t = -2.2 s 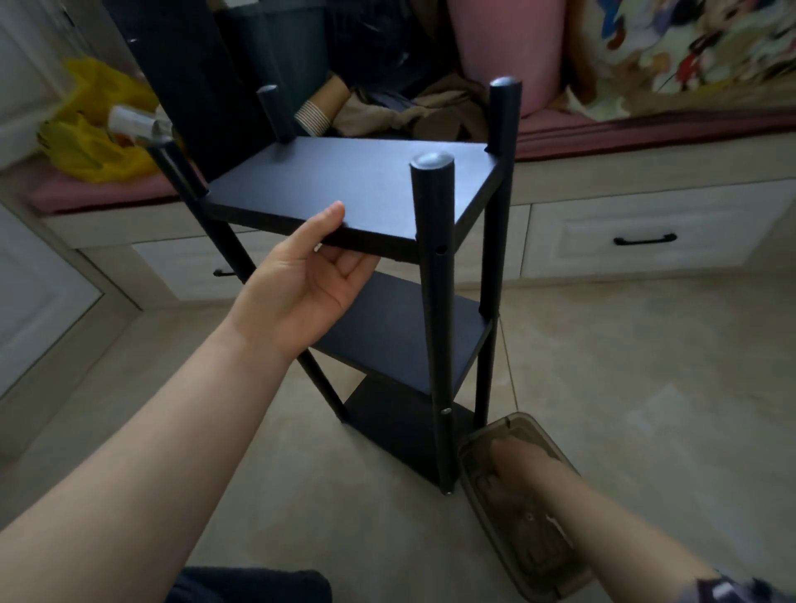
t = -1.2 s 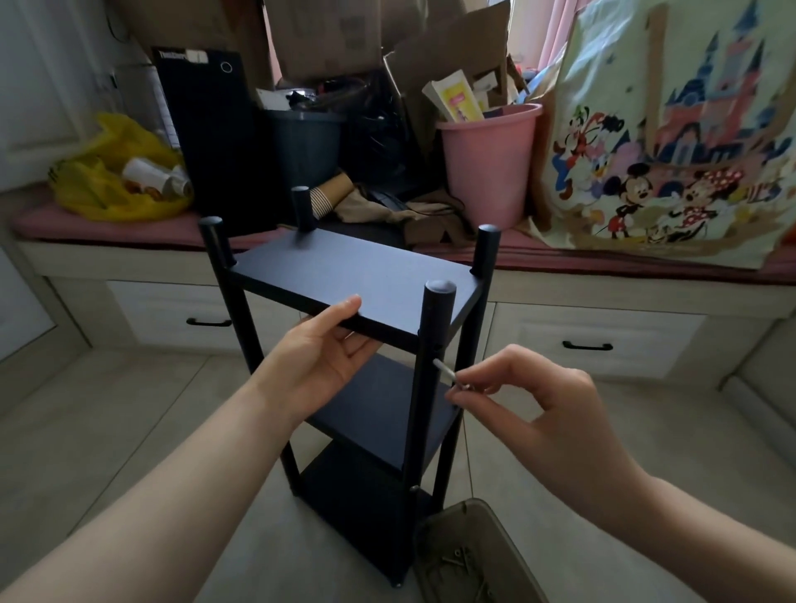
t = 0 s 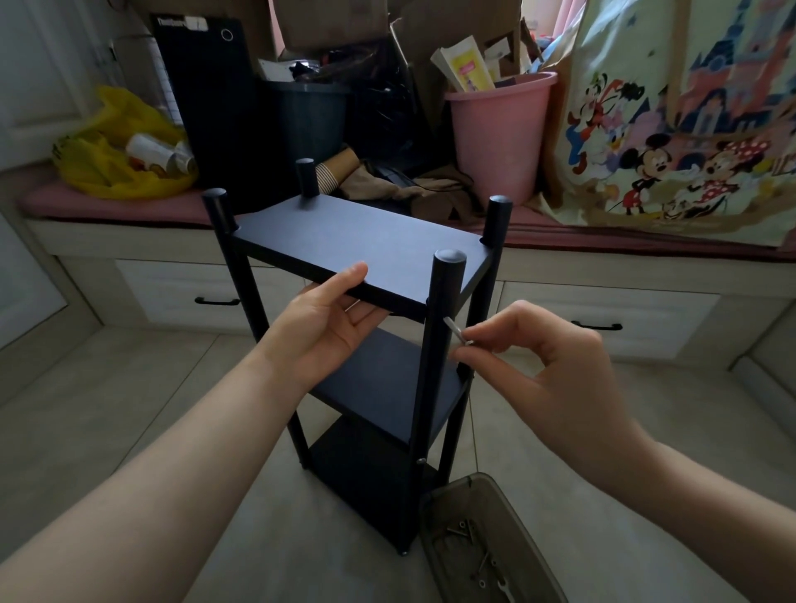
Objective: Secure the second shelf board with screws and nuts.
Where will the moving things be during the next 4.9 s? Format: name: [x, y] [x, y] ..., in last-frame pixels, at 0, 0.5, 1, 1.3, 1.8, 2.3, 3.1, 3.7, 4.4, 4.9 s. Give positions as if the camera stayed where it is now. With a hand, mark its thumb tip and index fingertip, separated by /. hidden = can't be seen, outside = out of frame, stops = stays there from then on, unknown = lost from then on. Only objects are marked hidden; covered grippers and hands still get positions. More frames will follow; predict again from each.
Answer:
black three-tier shelf rack: [379, 379] [379, 380] [379, 381] [380, 381] [380, 383] [379, 382] [384, 383] [392, 380] [397, 377] [400, 374]
silver screw: [456, 331] [450, 324] [450, 326] [448, 327] [447, 329] [449, 321] stops
right hand: [457, 356]/[464, 343] [443, 341]/[453, 329] [447, 338]/[451, 322] [447, 335]/[451, 323] [442, 337]/[448, 327] [436, 327]/[461, 332] [447, 318]/[470, 261] [465, 318]/[472, 268] [461, 519]/[459, 523] [460, 518]/[460, 528]

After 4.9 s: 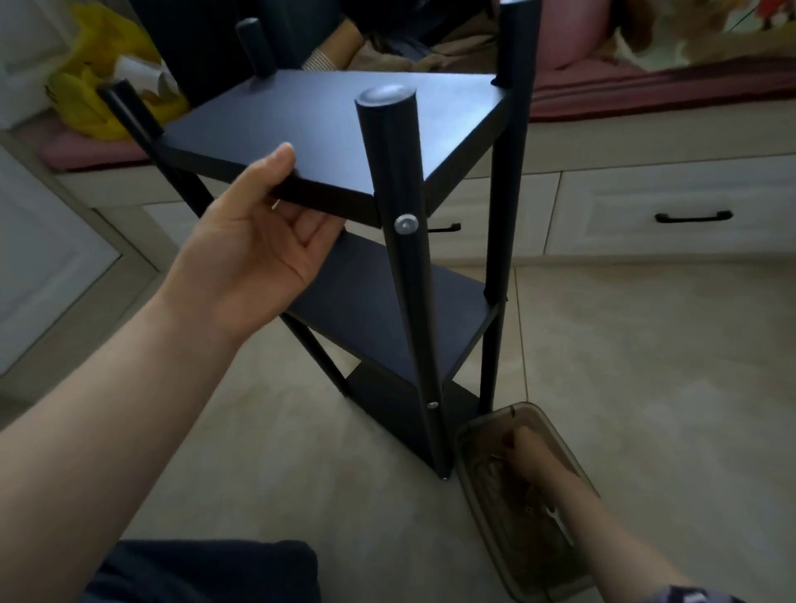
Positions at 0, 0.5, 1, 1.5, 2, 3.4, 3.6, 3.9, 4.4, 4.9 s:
black three-tier shelf rack: [379, 305] [380, 298] [380, 297] [379, 298] [375, 301] [353, 309] [361, 308] [360, 309] [369, 320] [350, 327]
left hand: [292, 154]/[319, 143] [296, 156]/[326, 142] [298, 159]/[330, 146] [296, 159]/[329, 145] [296, 159]/[327, 149] [301, 155]/[328, 144] [301, 153]/[332, 141] [293, 151]/[337, 167] [416, 240]/[381, 114] [425, 227]/[443, 132]
right hand: [503, 446]/[503, 456] [503, 454]/[495, 460] [508, 455]/[505, 458] [516, 447]/[505, 466] [520, 455]/[517, 461] [512, 114]/[481, 174] [438, 108]/[420, 136] [430, 131]/[408, 127] [431, 131]/[396, 123] [425, 134]/[392, 127]

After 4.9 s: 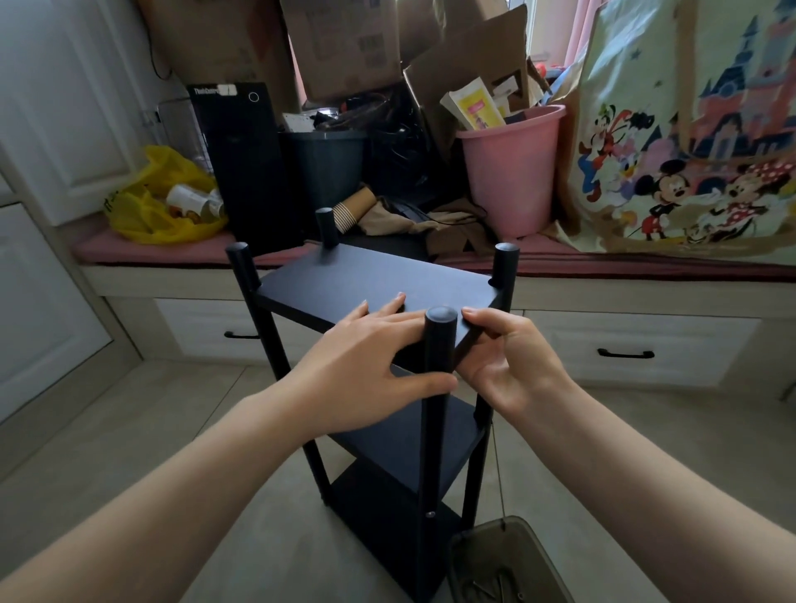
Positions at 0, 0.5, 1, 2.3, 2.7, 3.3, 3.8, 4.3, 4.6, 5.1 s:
black three-tier shelf rack: [398, 435] [347, 415] [192, 387] [290, 428] [290, 446] [289, 442] [281, 449] [281, 459] [286, 457] [286, 453]
silver screw: hidden hidden hidden [180, 500] [176, 535] [182, 536] [181, 535] [182, 572] [186, 571] [174, 573]
left hand: [458, 375]/[465, 317] [390, 334]/[390, 282] [183, 309]/[160, 279] [173, 500]/[175, 479] [164, 533]/[175, 520] [171, 541]/[166, 531] [173, 535]/[162, 503] [177, 569]/[168, 523] [185, 571]/[176, 509] [182, 570]/[184, 485]
right hand: [452, 313]/[432, 306] [388, 288]/[386, 274] [176, 265]/[174, 258] [169, 461]/[189, 443] [162, 497]/[188, 475] [160, 510]/[176, 497] [194, 479]/[220, 478] [195, 504]/[202, 513] [206, 486]/[213, 509] [207, 507]/[198, 521]

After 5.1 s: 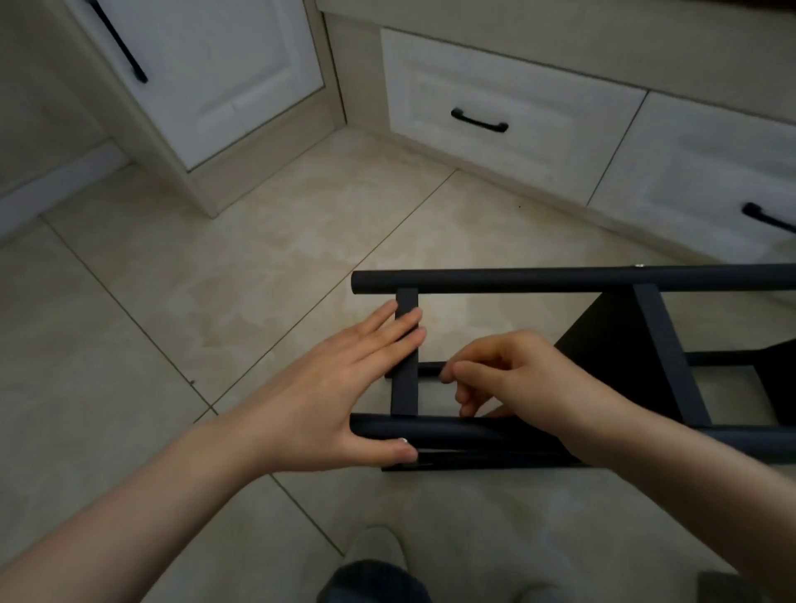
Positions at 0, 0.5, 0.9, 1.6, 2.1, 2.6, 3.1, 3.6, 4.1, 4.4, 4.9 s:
black three-tier shelf rack: [628, 361] [608, 340] [595, 337] [580, 383] [582, 377] [588, 385] [591, 387] [590, 387] [587, 392] [587, 403] [594, 343]
small silver nut: hidden hidden hidden hidden [431, 283] [434, 290] [436, 285] [441, 291] [442, 292] [449, 293] [439, 371]
left hand: [421, 454]/[429, 321] [422, 440]/[426, 364] [414, 444]/[394, 337] [424, 446]/[379, 431] [420, 456]/[390, 404] [416, 454]/[408, 342] [421, 451]/[430, 370] [421, 453]/[425, 373] [421, 453]/[432, 371] [425, 461]/[430, 389] [425, 457]/[428, 380]
right hand: [450, 365]/[438, 382] [437, 370]/[424, 387] [444, 397]/[427, 398] [431, 327]/[426, 321] [416, 291]/[431, 281] [420, 299]/[435, 287] [423, 292]/[437, 283] [427, 297]/[436, 292] [432, 293]/[433, 284] [443, 297]/[431, 279] [437, 383]/[433, 371]

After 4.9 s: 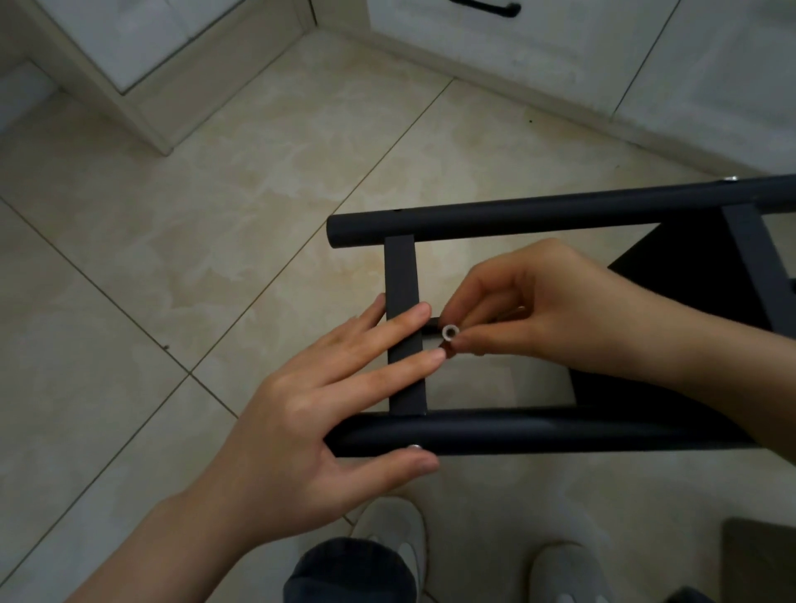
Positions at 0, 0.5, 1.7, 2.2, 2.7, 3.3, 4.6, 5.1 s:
right hand: [447, 348]/[442, 333] [422, 402]/[424, 394] [408, 406]/[424, 423] [414, 404]/[428, 418] [411, 399]/[422, 416] [417, 399]/[434, 415] [419, 394]/[427, 412] [414, 391]/[415, 411]

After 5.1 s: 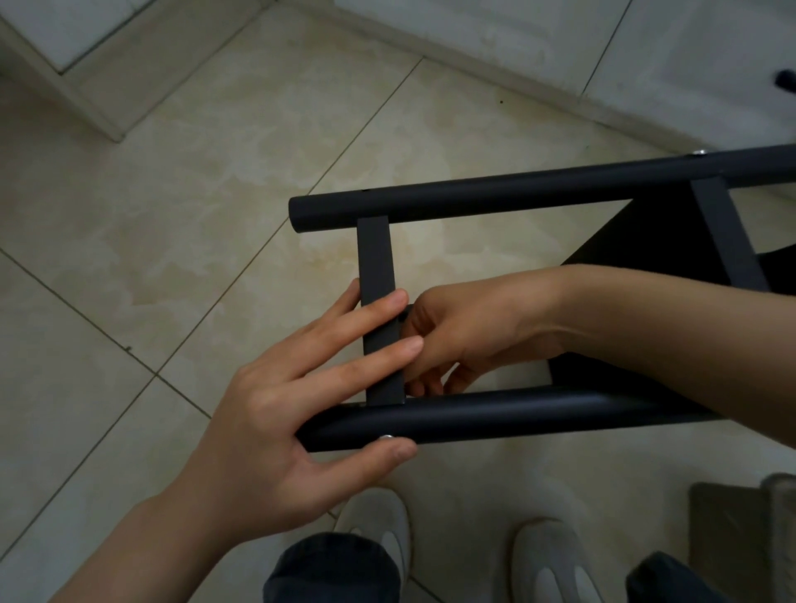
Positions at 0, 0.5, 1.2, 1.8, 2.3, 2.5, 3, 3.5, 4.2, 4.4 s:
black three-tier shelf rack: [662, 252] [666, 255] [666, 253] [665, 255] [677, 249] [691, 250] [728, 303] [751, 276] [720, 180] [784, 92]
silver screw: [386, 436] [385, 436] [385, 436] [385, 436] [384, 434] [385, 436] hidden hidden hidden outside
left hand: [412, 429]/[411, 338] [412, 426]/[411, 336] [414, 427]/[412, 336] [413, 428]/[409, 337] [413, 428]/[413, 335] [413, 439]/[409, 331] [402, 423]/[394, 367] [402, 372]/[338, 279] [327, 34]/[283, 32] unknown
right hand: [387, 381]/[391, 401] [391, 384]/[389, 403] [389, 386]/[379, 404] [389, 382]/[389, 403] [389, 375]/[391, 395] [416, 372]/[413, 407] [480, 423]/[453, 392] [558, 367]/[496, 323] [649, 161]/[581, 102] [746, 1]/outside

